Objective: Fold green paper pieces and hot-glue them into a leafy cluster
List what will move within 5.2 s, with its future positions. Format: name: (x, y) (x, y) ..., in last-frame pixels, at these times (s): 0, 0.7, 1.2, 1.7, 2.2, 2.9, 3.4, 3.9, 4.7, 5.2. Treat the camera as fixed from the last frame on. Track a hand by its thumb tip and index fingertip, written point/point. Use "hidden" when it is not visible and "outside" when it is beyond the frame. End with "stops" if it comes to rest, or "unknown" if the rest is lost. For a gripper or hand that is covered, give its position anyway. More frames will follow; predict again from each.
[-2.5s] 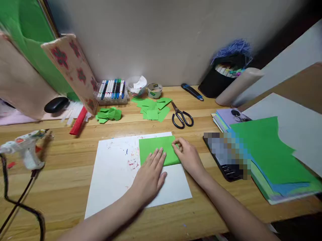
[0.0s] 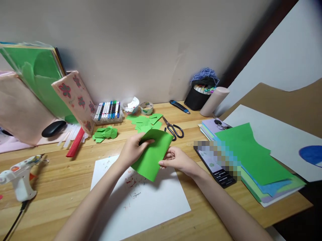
bright green paper piece: (152, 154) (165, 133) (160, 130) (162, 131) (171, 130) (159, 136) (155, 132) (160, 137) (151, 131) (159, 137)
left hand: (152, 141)/(153, 141) (163, 148)/(159, 150) (158, 145)/(154, 147) (159, 145)/(155, 147) (152, 146)/(150, 141) (156, 143)/(153, 143) (152, 143)/(150, 149) (154, 147)/(150, 155) (148, 142)/(143, 150) (159, 151)/(158, 156)
right hand: (158, 164)/(157, 159) (161, 149)/(162, 152) (170, 143)/(172, 145) (165, 145)/(165, 148) (167, 144)/(168, 148) (200, 165)/(213, 157) (161, 150)/(160, 150) (155, 153)/(155, 153) (179, 137)/(175, 138) (165, 146)/(167, 149)

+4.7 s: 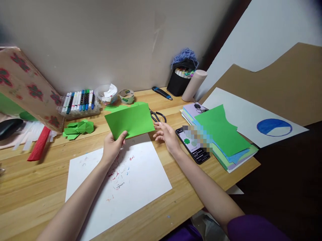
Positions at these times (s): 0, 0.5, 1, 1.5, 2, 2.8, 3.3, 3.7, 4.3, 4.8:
bright green paper piece: (130, 121) (139, 127) (144, 125) (139, 137) (136, 133) (133, 163) (131, 164) (131, 165) (129, 153) (130, 154)
left hand: (127, 133)/(123, 142) (139, 141)/(139, 146) (115, 132)/(117, 133) (128, 134)/(125, 138) unknown
right hand: (159, 124)/(156, 126) (145, 135)/(149, 138) (147, 134)/(151, 138) (151, 132)/(149, 131) (145, 140)/(150, 144) (144, 155)/(154, 155) (142, 142)/(149, 148) (144, 145)/(152, 152) (141, 139)/(148, 143) (143, 146)/(147, 150)

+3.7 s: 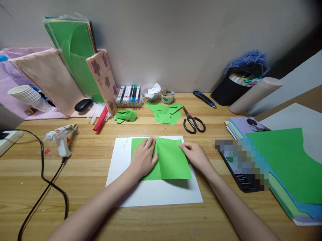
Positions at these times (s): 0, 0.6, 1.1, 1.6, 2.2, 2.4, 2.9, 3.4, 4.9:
bright green paper piece: (163, 159) (163, 148) (163, 149) (174, 151) (178, 144) (170, 137) (170, 137) (163, 144) (173, 124)
bright green paper half: hidden hidden hidden (144, 143) (145, 146) (145, 151) (145, 151) (140, 149) hidden
left hand: (158, 152)/(156, 139) (158, 154)/(157, 138) (157, 153)/(156, 138) (155, 152)/(156, 138) (154, 146)/(155, 135) (137, 128)/(136, 120) (165, 130)/(167, 133) (137, 135)/(131, 131) (164, 130)/(163, 133)
right hand: (179, 144)/(186, 154) (177, 138)/(183, 145) (178, 145)/(180, 150) (180, 153)/(178, 152) (185, 148)/(180, 145) (176, 140)/(172, 137) (178, 139)/(173, 140) (173, 143)/(171, 144) (181, 133)/(183, 137)

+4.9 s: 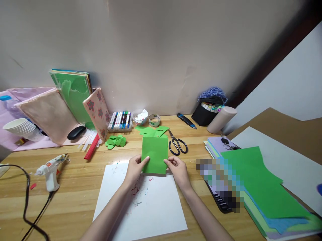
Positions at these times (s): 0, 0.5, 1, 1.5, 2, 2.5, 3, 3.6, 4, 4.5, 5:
bright green paper piece: (154, 155) (154, 158) (182, 140) (194, 131) (179, 132) stops
left hand: (149, 157)/(150, 159) (149, 156)/(150, 156) (166, 147)/(166, 149) (169, 154)/(170, 155) (116, 155)/(121, 152) (60, 89)/(64, 72) (65, 94)/(73, 79) (62, 97)/(69, 80) (59, 97)/(66, 79) (60, 96)/(64, 81) (62, 95)/(65, 81)
right hand: (165, 159)/(167, 162) (163, 162)/(166, 165) (188, 142)/(188, 144) (197, 129)/(198, 127) (157, 128)/(158, 120) (90, 80)/(82, 77) (82, 75)/(82, 77) (84, 80)/(82, 81) (77, 84)/(76, 86) (87, 82)/(85, 78) (82, 89)/(78, 86)

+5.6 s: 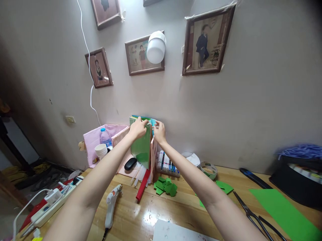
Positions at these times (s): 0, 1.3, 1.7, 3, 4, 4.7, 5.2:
left hand: (144, 127)/(148, 122) (152, 122)/(151, 123) (152, 122)/(151, 123) (195, 187)/(190, 180) outside/(177, 220) (189, 230)/(183, 211) outside
right hand: (155, 127)/(154, 122) (158, 122)/(155, 123) (156, 121)/(154, 123) outside outside outside outside

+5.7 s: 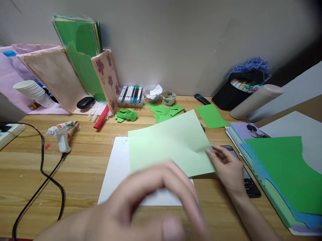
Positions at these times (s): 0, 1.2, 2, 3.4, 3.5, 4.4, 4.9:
pale green paper sheet: (169, 146) (173, 155) (165, 126) (163, 130) (163, 130) (154, 136) (158, 134)
right hand: (208, 152)/(209, 146) (184, 136)/(189, 126) (178, 102)/(179, 101) (174, 105)/(175, 106) (174, 105)/(175, 106) (190, 92)/(185, 104) (178, 102)/(181, 110)

